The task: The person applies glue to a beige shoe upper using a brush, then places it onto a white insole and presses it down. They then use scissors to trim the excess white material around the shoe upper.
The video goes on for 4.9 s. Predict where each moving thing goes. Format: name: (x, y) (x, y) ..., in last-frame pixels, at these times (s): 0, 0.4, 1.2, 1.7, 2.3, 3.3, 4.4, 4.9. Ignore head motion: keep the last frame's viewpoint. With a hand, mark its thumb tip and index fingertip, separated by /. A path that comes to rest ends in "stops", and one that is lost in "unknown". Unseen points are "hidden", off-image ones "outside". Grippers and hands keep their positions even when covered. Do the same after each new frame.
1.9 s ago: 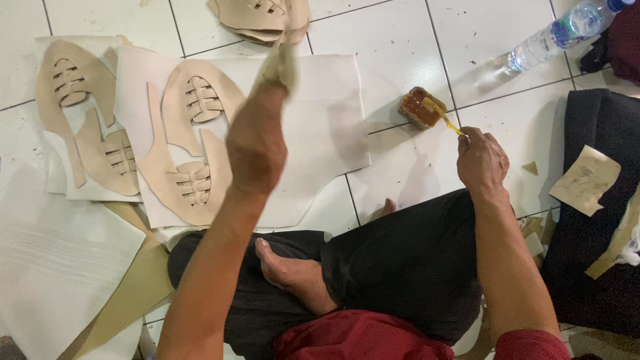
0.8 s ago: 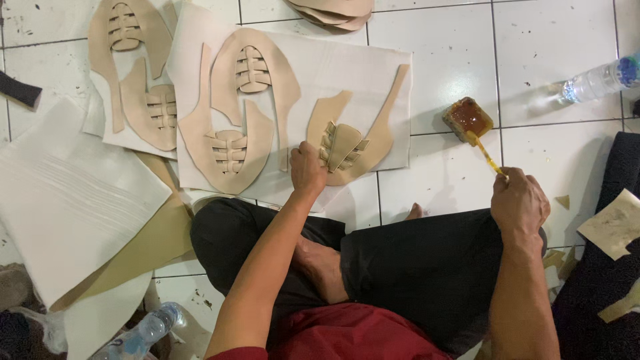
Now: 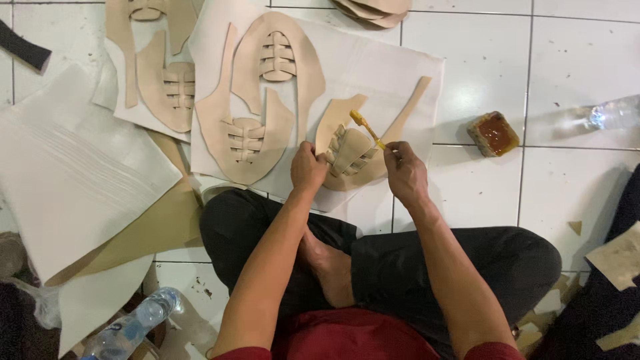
beige leather shoe upper: (353, 152) (351, 153) (351, 152) (348, 151) (350, 150) (351, 152) (350, 139) (347, 140)
yellow glue brush: (376, 138) (372, 128) (373, 116) (360, 119) (361, 125) (375, 132) (498, 158) (524, 164)
left hand: (322, 155)/(314, 153) (323, 158)/(314, 153) (323, 158)/(314, 153) (323, 156)/(314, 152) (323, 155)/(315, 151) (324, 157)/(315, 152) (316, 133)/(312, 129) (311, 152)/(306, 143)
right hand: (386, 151)/(387, 149) (385, 134)/(384, 132) (383, 130)/(382, 124) (372, 127)/(371, 126) (374, 137)/(372, 132) (386, 141)/(386, 142) (505, 168)/(509, 168) (534, 176)/(534, 180)

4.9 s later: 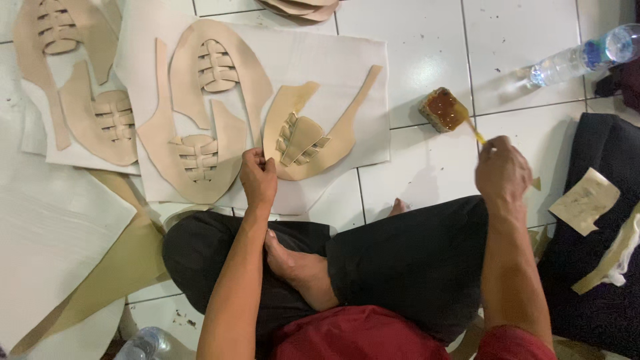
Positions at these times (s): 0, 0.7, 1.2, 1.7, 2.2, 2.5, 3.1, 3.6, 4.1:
yellow glue brush: (476, 134) (327, 150) (305, 151) (303, 149) (309, 175) (308, 175) (320, 180) (323, 179) (340, 174)
right hand: (486, 144)/(488, 148) (338, 158)/(340, 154) (318, 153)/(324, 156) (315, 152)/(320, 157) (325, 183)/(331, 185) (319, 181)/(323, 181) (334, 186)/(335, 187) (336, 188)/(337, 187) (353, 181)/(354, 183)

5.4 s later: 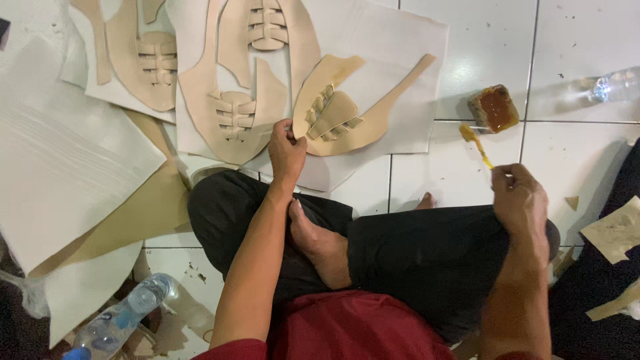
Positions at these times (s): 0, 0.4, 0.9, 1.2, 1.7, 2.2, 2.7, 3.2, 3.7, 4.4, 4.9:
beige leather shoe upper: (335, 115) (333, 114) (333, 115) (334, 115) (334, 115) (330, 113) (323, 114) stops
yellow glue brush: (484, 156) (370, 154) (367, 153) (389, 135) (411, 121) (488, 119) (523, 139) (467, 159) (429, 119) (434, 115) (445, 103)
left hand: (300, 140)/(294, 124) (303, 139)/(293, 124) (303, 139)/(292, 124) (302, 140)/(292, 124) (303, 140)/(292, 123) (292, 131)/(283, 114) (292, 138)/(272, 120) stops
right hand: (496, 174)/(493, 175) (382, 164)/(383, 164) (381, 162)/(379, 163) (401, 145)/(402, 145) (422, 134)/(422, 134) (498, 138)/(499, 136) (532, 153)/(531, 157) (477, 174)/(478, 170) (440, 133)/(440, 132) (444, 127)/(443, 127) (456, 115)/(453, 120)

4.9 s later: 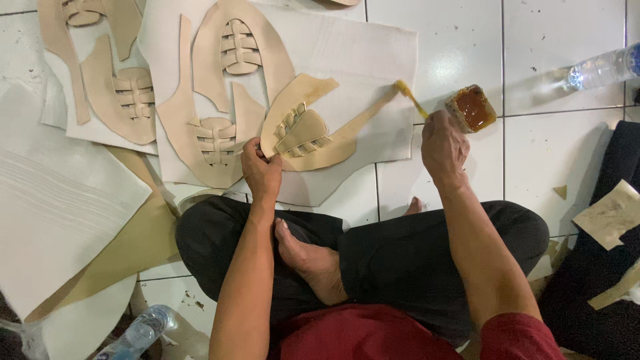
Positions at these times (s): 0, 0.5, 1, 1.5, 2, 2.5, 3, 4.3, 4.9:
yellow glue brush: (420, 108) (409, 116) (397, 129) (391, 152) (384, 161) (380, 168) (381, 159) (384, 149) (382, 162)
right hand: (431, 119)/(430, 124) (420, 133)/(420, 130) (409, 143)/(410, 142) (404, 162)/(405, 157) (400, 169)/(401, 168) (396, 175)/(396, 171) (396, 165)/(395, 163) (398, 158)/(398, 156) (396, 169)/(397, 166)

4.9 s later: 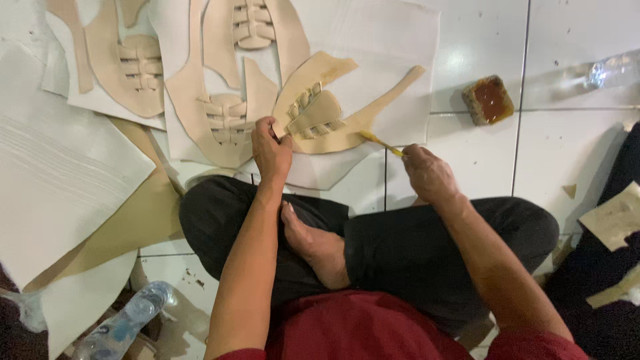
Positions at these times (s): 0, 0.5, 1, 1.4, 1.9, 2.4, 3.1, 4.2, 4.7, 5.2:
beige leather shoe upper: (315, 112) (316, 114) (331, 116) (380, 79) (367, 175) (374, 162) (378, 164) (362, 108) (355, 114) (353, 115)
yellow glue brush: (392, 150) (430, 134) (445, 141) (448, 141) (454, 147) stops
left hand: (287, 138)/(273, 122) (285, 140)/(267, 122) (311, 117)/(307, 112) (379, 145)/(392, 128) (366, 197)/(379, 197) (336, 204)/(337, 178) (339, 175)/(336, 162) (332, 115)/(327, 111) (323, 127)/(319, 125) (323, 128)/(316, 125)
right hand: (406, 157)/(407, 155) (443, 153)/(442, 149) (448, 157)/(455, 157) (433, 158)/(418, 156) (401, 173)/(400, 170) (420, 182)/(433, 165) (414, 185)/(416, 165) (384, 129)/(391, 113) (387, 128)/(389, 126) (387, 129)/(388, 129)

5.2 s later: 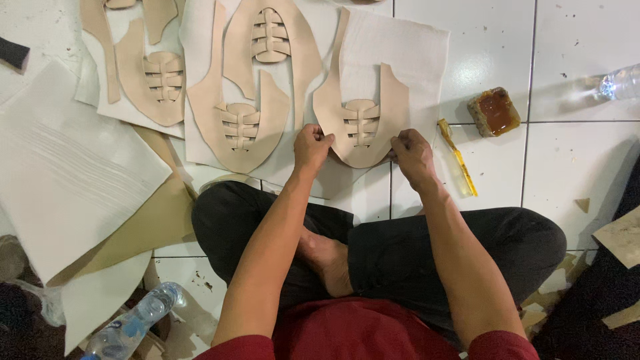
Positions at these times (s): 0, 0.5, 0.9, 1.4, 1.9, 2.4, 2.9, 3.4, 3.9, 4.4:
left hand: (331, 137)/(324, 134) (327, 136)/(319, 133) (321, 136)/(315, 131) (316, 135)/(309, 131) (324, 139)/(313, 134) (327, 139)/(314, 134) (331, 141)/(315, 134) (331, 142)/(318, 132) (329, 137)/(316, 130) (329, 137)/(316, 131)
right hand: (392, 139)/(394, 138) (389, 144)/(391, 146) (381, 149)/(387, 151) (377, 154)/(381, 156) (383, 151)/(389, 154) (386, 141)/(389, 146) (393, 138)/(393, 142) stops

